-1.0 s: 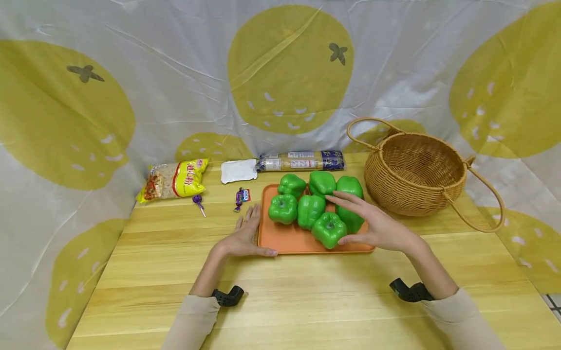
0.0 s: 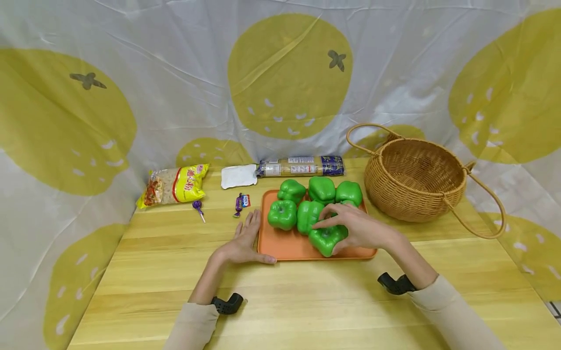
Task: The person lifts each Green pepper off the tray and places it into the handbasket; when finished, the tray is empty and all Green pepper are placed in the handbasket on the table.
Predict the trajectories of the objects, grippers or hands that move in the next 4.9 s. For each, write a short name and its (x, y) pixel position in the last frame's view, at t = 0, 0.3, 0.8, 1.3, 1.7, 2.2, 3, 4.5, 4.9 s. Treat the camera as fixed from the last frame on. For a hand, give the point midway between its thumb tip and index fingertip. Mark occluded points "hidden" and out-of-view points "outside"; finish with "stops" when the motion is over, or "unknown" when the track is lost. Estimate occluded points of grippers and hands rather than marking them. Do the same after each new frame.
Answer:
green bell pepper: (327, 238) (326, 237) (335, 223) (385, 161) (412, 140) (418, 154) (405, 174) stops
right hand: (317, 243) (315, 241) (327, 224) (382, 157) (408, 130) (408, 143) (396, 165) (348, 205) (340, 214)

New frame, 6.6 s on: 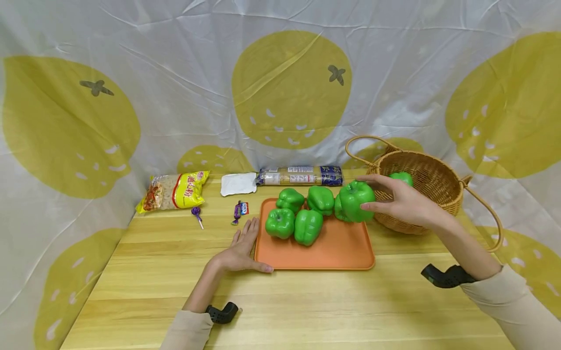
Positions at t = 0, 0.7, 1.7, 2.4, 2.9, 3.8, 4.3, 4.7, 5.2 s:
green bell pepper: (356, 201) (399, 155) (415, 184) (427, 199) stops
right hand: (353, 192) (398, 145) (411, 173) (410, 168) (368, 164) (299, 230) stops

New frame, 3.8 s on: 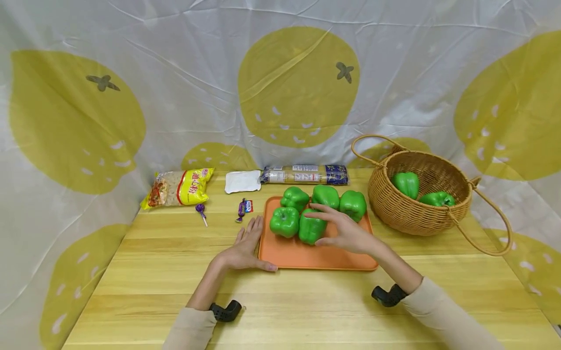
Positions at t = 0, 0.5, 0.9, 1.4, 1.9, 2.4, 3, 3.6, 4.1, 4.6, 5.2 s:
green bell pepper: (312, 226) (311, 226) (311, 226) (312, 227) (340, 220) (380, 185) (413, 164) (428, 178) (406, 184) stops
right hand: (304, 230) (300, 230) (300, 231) (301, 233) (329, 222) (372, 184) (403, 160) (417, 172) (410, 160) (352, 174) (317, 202)

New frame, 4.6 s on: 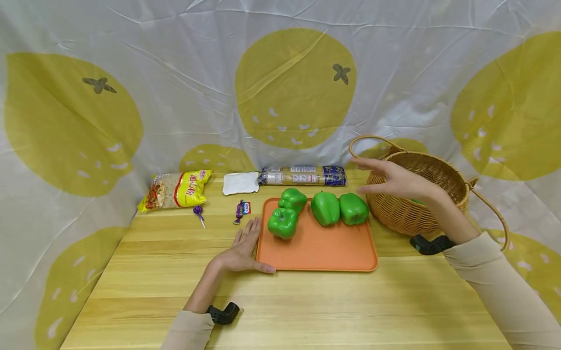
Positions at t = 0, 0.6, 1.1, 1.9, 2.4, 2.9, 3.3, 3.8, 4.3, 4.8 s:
green bell pepper: (325, 208) (325, 208) (323, 207) (322, 209) (334, 205) (374, 169) (418, 156) (430, 171) (430, 177) (430, 195)
right hand: (350, 175) (315, 203) (311, 208) (309, 210) (324, 200) (369, 159) (412, 143) (416, 160) (415, 163) (378, 150)

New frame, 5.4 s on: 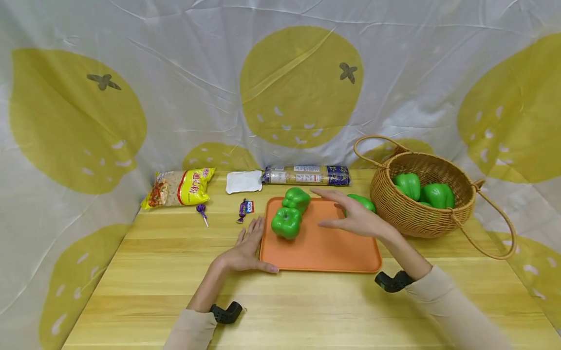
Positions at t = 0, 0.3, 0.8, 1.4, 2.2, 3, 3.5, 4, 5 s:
green bell pepper: (286, 223) (286, 223) (285, 222) (295, 226) (324, 216) (399, 168) (429, 165) (426, 187) (426, 187)
right hand: (311, 206) (292, 220) (281, 219) (290, 225) (322, 215) (400, 165) (426, 161) (421, 167) (339, 203)

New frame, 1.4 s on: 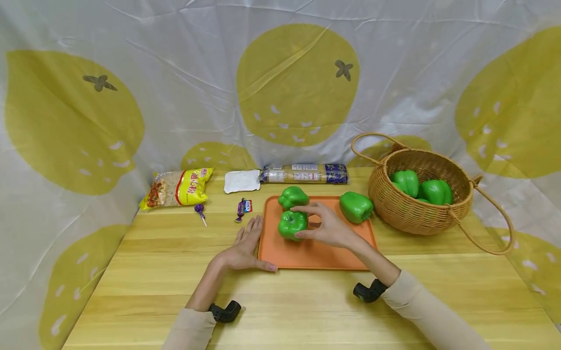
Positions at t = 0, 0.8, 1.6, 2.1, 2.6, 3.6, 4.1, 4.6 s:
green bell pepper: (293, 225) (321, 214) (395, 165) (426, 161) (422, 185) stops
right hand: (288, 224) (319, 213) (396, 162) (423, 158) (418, 164) (336, 201) (338, 207) (337, 213)

